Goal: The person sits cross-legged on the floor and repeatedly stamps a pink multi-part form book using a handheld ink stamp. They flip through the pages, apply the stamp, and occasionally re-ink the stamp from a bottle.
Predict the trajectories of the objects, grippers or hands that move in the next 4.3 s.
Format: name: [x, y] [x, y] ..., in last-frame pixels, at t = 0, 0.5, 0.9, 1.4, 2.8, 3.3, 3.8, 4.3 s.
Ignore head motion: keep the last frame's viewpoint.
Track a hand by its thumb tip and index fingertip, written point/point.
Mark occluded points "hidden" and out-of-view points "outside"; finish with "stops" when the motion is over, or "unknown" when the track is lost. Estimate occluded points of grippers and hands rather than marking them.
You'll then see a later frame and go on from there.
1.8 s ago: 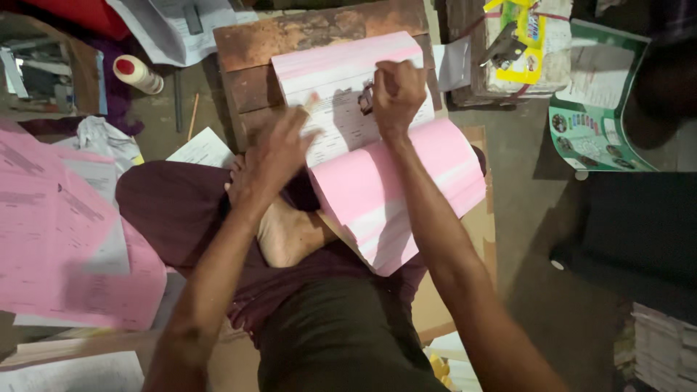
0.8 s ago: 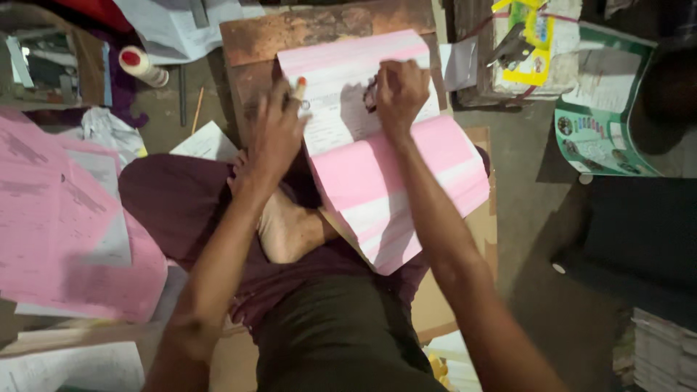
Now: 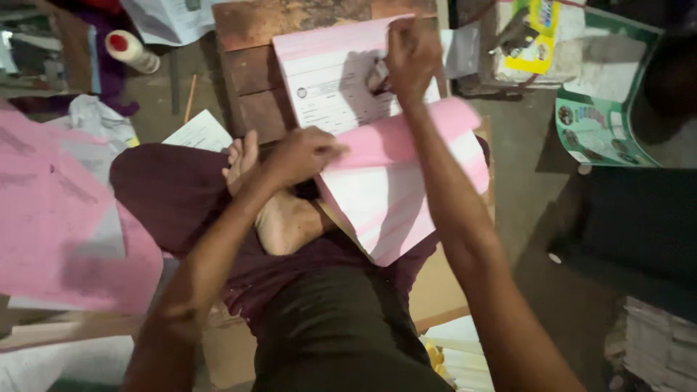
metal handheld numbering stamp: [382, 75] [375, 76] [389, 66] [388, 71] [393, 62] [395, 60] [394, 66] [386, 73]
left hand: [340, 156]/[342, 151] [335, 148]/[326, 142] [338, 146]/[335, 142] [340, 146]/[340, 144] [340, 138]/[335, 137] [340, 134]/[333, 133] [335, 141]/[328, 142] [337, 146]/[334, 143]
right hand: [396, 24]/[405, 26] [386, 36]/[387, 37] [414, 8]/[411, 11] [410, 13]/[408, 14] [420, 8]/[416, 10] [420, 4]/[417, 5] [424, 9]/[420, 11] [408, 12]/[406, 16]

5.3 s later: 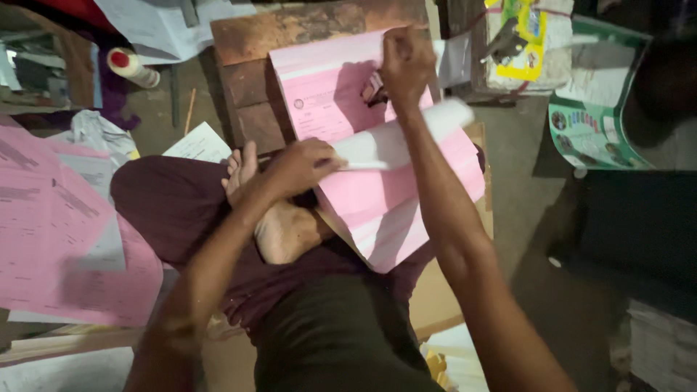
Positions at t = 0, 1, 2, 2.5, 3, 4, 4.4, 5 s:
metal handheld numbering stamp: [378, 88] [377, 81] [374, 83] [370, 88] [363, 93] [366, 93] [384, 76] [369, 92]
left hand: [337, 157]/[333, 153] [338, 162]/[333, 160] [338, 152]/[331, 150] [331, 155]/[325, 153] [324, 143]/[324, 140] [328, 143]/[330, 141] [338, 154]/[332, 152] [325, 139]/[321, 120]
right hand: [394, 36]/[392, 35] [388, 29]/[391, 32] [386, 39]/[389, 41] [382, 49]/[383, 46] [370, 54]/[372, 54] [373, 60]/[372, 57] [401, 20]/[400, 19] [376, 58]/[378, 57]

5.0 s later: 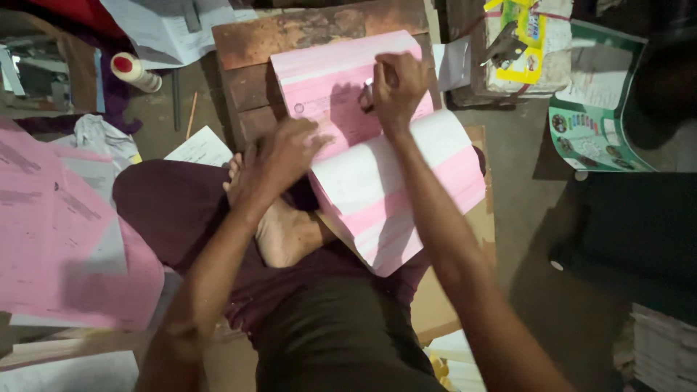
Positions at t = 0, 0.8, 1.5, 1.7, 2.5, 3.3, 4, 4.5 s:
metal handheld numbering stamp: [371, 96] [385, 70] [364, 100] [365, 92] [368, 96] [380, 66] [368, 92] [366, 96]
left hand: [327, 142]/[324, 123] [329, 132]/[323, 132] [317, 135]/[305, 118] [303, 113]/[295, 108] [324, 134]/[313, 122] [327, 134]/[319, 139] [332, 136]/[326, 128] [323, 148]/[321, 140]
right hand: [379, 62]/[381, 61] [414, 19]/[411, 17] [371, 64]/[373, 66] [381, 42]/[382, 41] [377, 58]/[379, 62] [404, 20]/[405, 22] [376, 55]/[378, 56] [377, 56]/[378, 55]

